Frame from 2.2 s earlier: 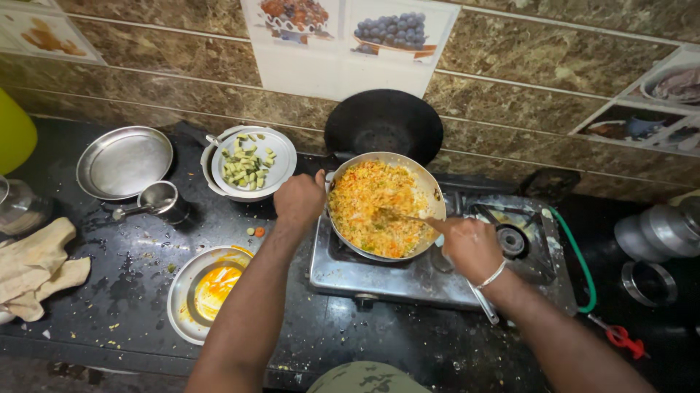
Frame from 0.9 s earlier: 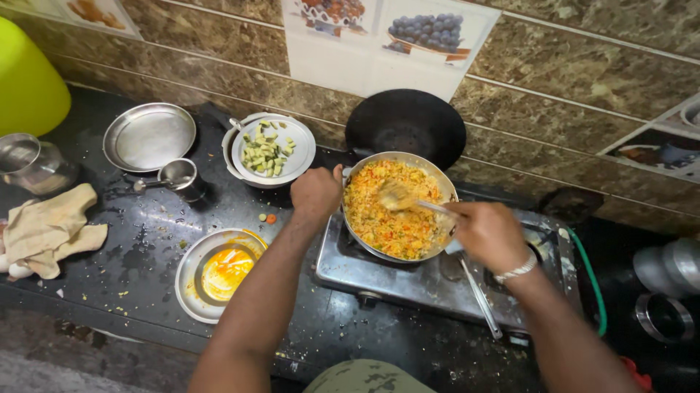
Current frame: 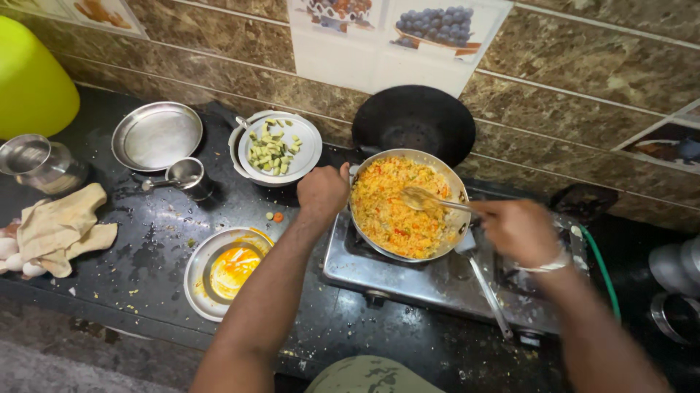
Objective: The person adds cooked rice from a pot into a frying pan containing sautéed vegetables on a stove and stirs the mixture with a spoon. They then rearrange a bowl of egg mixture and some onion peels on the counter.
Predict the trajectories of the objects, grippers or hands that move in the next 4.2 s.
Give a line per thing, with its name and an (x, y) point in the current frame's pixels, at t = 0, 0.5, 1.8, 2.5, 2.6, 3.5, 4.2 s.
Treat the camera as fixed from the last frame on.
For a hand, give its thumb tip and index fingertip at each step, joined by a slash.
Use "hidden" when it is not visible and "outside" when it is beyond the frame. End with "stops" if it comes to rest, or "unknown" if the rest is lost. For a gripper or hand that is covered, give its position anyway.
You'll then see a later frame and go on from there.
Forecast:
metal serving spoon: (444, 203) (420, 200) (456, 192) (427, 187) (417, 193) (427, 220) (435, 210)
right hand: (485, 221)/(472, 203) (460, 210)/(439, 195) (486, 213)/(469, 192) (455, 205)/(442, 187) (441, 213)/(425, 196) (475, 237)/(454, 220) (486, 232)/(462, 211)

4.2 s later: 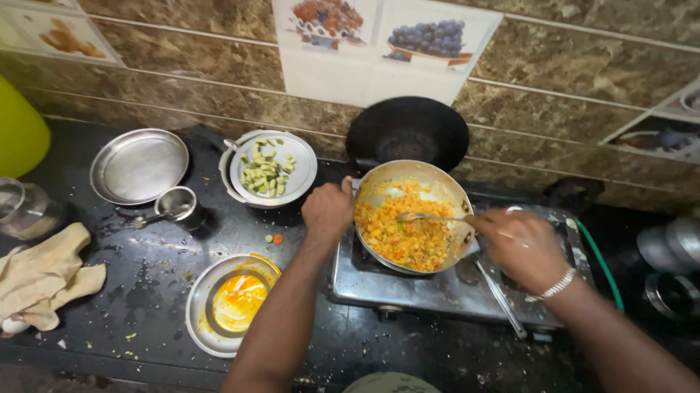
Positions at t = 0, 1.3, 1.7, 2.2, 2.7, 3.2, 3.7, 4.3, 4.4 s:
metal serving spoon: (441, 218) (461, 239) (408, 217) (410, 197) (454, 244) (478, 202) (446, 234) (450, 197) (438, 183)
right hand: (494, 236)/(468, 217) (511, 261)/(487, 240) (440, 239)/(425, 220) (439, 207)/(425, 198) (489, 255)/(472, 242) (514, 226)/(496, 207) (495, 257)/(476, 241) (486, 220)/(469, 204) (466, 203)/(449, 189)

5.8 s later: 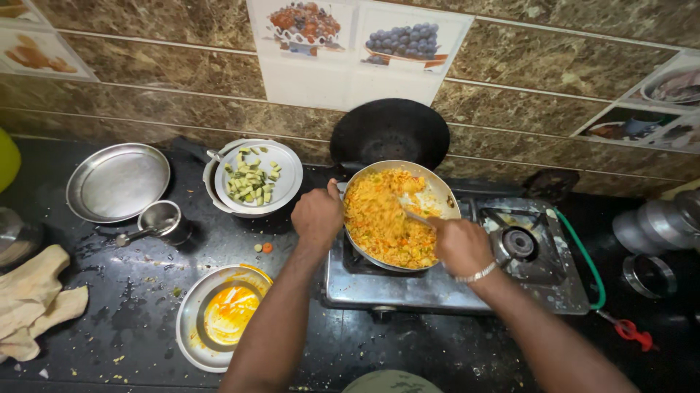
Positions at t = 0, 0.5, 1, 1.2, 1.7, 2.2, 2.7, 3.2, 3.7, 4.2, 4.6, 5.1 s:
metal serving spoon: (413, 216) (432, 174) (425, 235) (432, 207) (418, 225) (448, 204) (435, 219) (451, 243) (416, 241) (461, 212) (415, 238) (420, 237)
left hand: (333, 180)/(324, 203) (335, 183)/(324, 205) (338, 184)/(328, 205) (339, 183)/(328, 203) (340, 183)/(330, 204) (346, 180)/(336, 199) (351, 179)/(342, 201) stops
right hand: (443, 236)/(429, 218) (470, 184)/(451, 169) (445, 236)/(437, 235) (464, 228)/(451, 213) (443, 239)/(432, 229) (490, 224)/(462, 201) (468, 242)/(454, 225) (475, 256)/(457, 245) (447, 260)/(425, 252) (493, 230)/(479, 215) (429, 246)/(423, 238) (444, 261)/(422, 254)

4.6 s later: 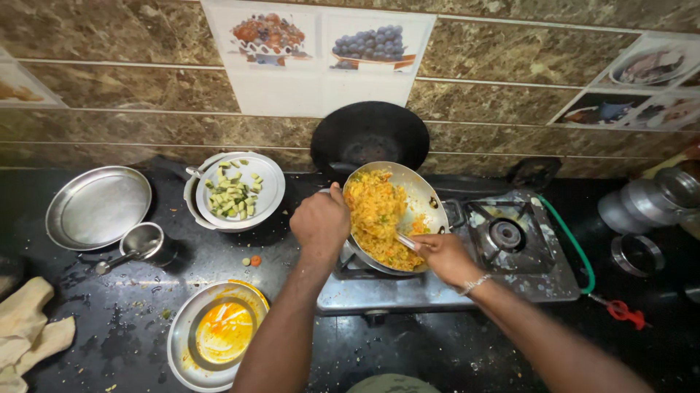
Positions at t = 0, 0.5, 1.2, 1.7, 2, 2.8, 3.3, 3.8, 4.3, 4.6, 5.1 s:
metal serving spoon: (400, 238) (405, 237) (403, 210) (448, 225) (406, 245) (439, 215) (447, 220) (403, 248) (416, 220) (412, 182) (410, 212)
left hand: (336, 185)/(328, 208) (335, 183)/(326, 206) (336, 185)/(328, 206) (339, 185)/(331, 206) (337, 185)/(330, 207) (325, 191)/(319, 212) (323, 193)/(317, 214) (331, 191)/(323, 214) (328, 191)/(321, 213) (327, 190)/(319, 212) (322, 190)/(315, 212)
right hand: (415, 245)/(408, 237) (430, 259)/(408, 254) (422, 217)/(411, 206) (479, 236)/(463, 223) (415, 249)/(407, 240) (475, 232)/(454, 216) (483, 232)/(460, 217) (433, 258)/(419, 256) (450, 246)/(441, 238) (432, 197)/(420, 185) (452, 230)/(433, 216)

